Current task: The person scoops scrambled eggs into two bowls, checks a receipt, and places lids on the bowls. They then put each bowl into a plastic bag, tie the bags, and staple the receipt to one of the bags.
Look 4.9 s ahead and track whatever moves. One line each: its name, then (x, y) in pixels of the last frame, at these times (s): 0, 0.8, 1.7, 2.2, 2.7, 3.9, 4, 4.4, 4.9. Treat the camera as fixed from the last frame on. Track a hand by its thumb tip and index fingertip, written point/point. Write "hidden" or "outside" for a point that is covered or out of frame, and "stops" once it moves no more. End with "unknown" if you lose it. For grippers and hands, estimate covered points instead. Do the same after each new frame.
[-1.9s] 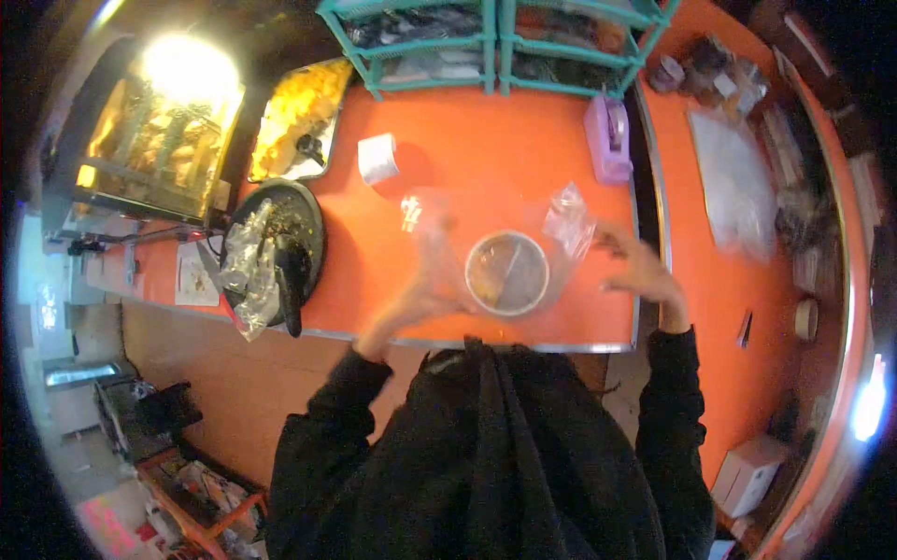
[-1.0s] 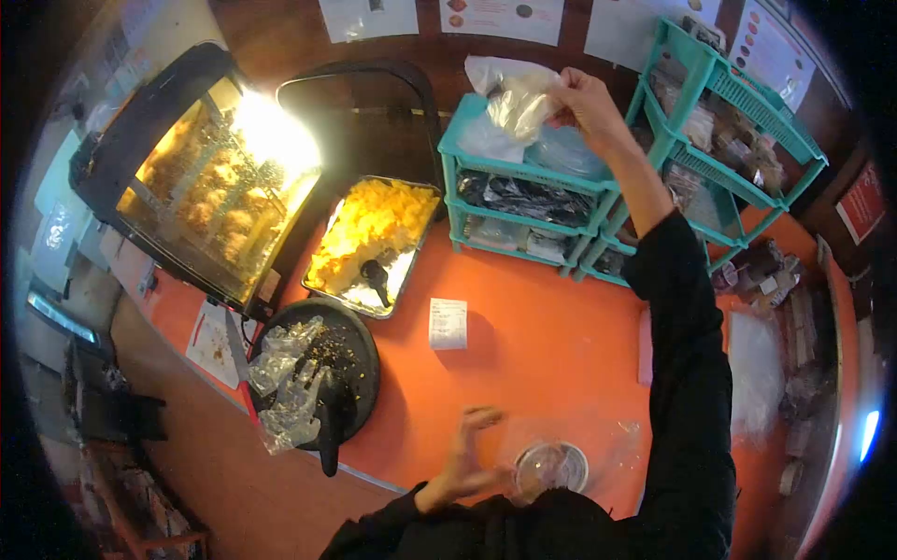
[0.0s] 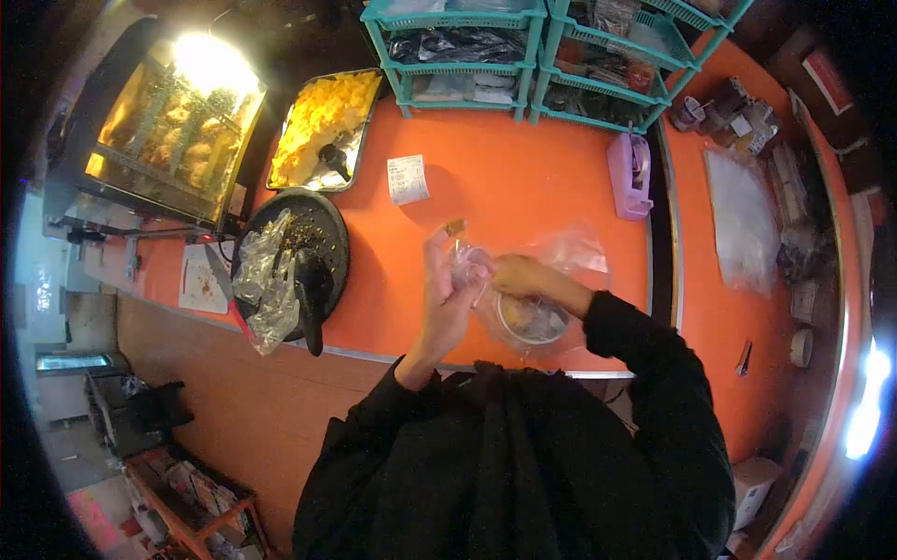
clear plastic carrier bag: (542, 291) (538, 301) (540, 300) (516, 252) (550, 257) (553, 244) (554, 241) (551, 247) (554, 233)
small clear plastic packet: (469, 269) (460, 290) (543, 321) (499, 268) (558, 278) (551, 255) (549, 252) (562, 265) (538, 219)
thin twist tie: hidden hidden hidden hidden hidden hidden (625, 161) (597, 222) hidden
left hand: (486, 272)/(461, 227) (499, 318)/(488, 252) (551, 305)/(556, 283) (535, 276)/(539, 257) (565, 259)/(567, 243) (559, 273)/(564, 243) (558, 274)/(566, 242) (572, 270)/(569, 238) (558, 240)/(556, 231)
right hand: (499, 288)/(502, 284) (624, 335)/(636, 279) (545, 254)/(542, 244) (583, 231)/(581, 229) (577, 271)/(585, 268) (703, 121)/(704, 119) (643, 164)/(644, 163) (567, 231)/(577, 228) (563, 257)/(568, 249)

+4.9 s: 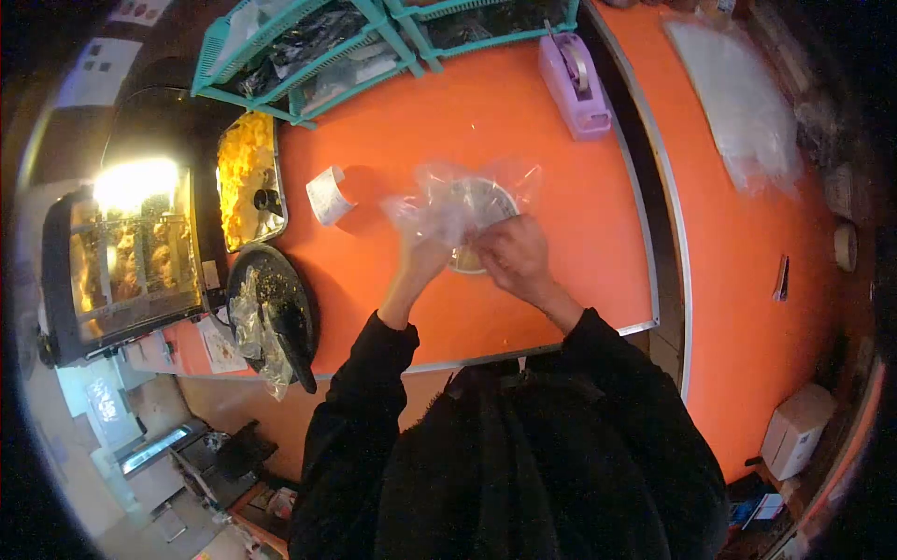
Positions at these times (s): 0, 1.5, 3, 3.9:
clear plastic carrier bag: (469, 211) (471, 216) (481, 226) (472, 213)
small clear plastic packet: (428, 214) (404, 229) (437, 247) hidden
white paper receipt: (328, 196) (328, 196) (328, 196) (547, 260)
left hand: (467, 225)/(462, 216) (467, 227)/(463, 221) (465, 243)/(462, 217) (482, 325)/(419, 230)
right hand: (482, 243)/(481, 234) (476, 236)/(496, 218) (484, 200)/(489, 199) (513, 284)/(557, 193)

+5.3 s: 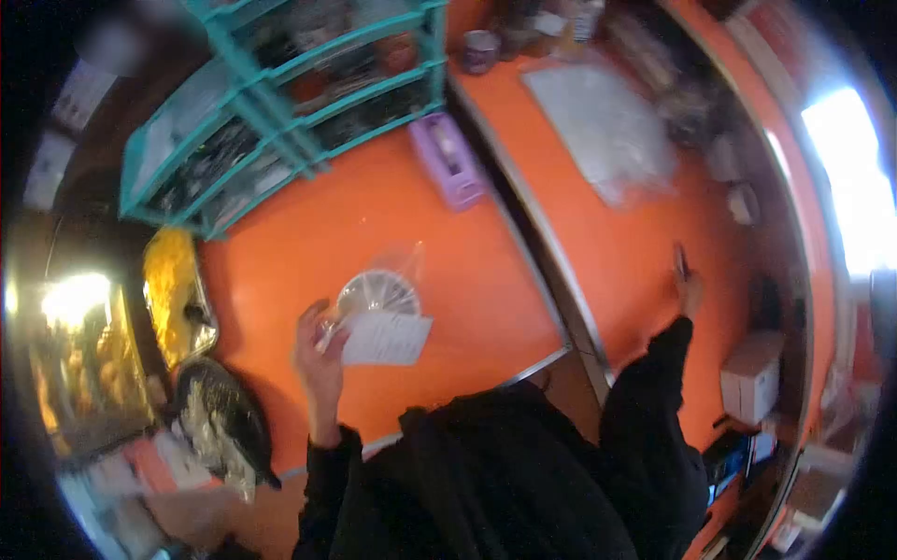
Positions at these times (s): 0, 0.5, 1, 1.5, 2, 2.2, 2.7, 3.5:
white paper receipt: (383, 339) (383, 338) (365, 338) (371, 338) (376, 333) (376, 333) (376, 333) (403, 347)
small metal stapler: (681, 262) (384, 284) (369, 328) (357, 305) (422, 240) (450, 229) (478, 189) (524, 125)
left hand: (348, 332)/(325, 307) (341, 335)/(314, 310) (335, 336)/(315, 315) (329, 334)/(314, 319) (308, 343)/(279, 326) (324, 368)/(302, 354) (360, 411)/(345, 396) (389, 353)/(374, 326)
right hand: (670, 260)/(680, 269) (384, 319)/(371, 284) (349, 350)/(343, 319) (345, 330)/(349, 311) (410, 252)/(414, 251) (446, 237)/(458, 238) (435, 109)/(438, 102) (411, 291)/(398, 290)

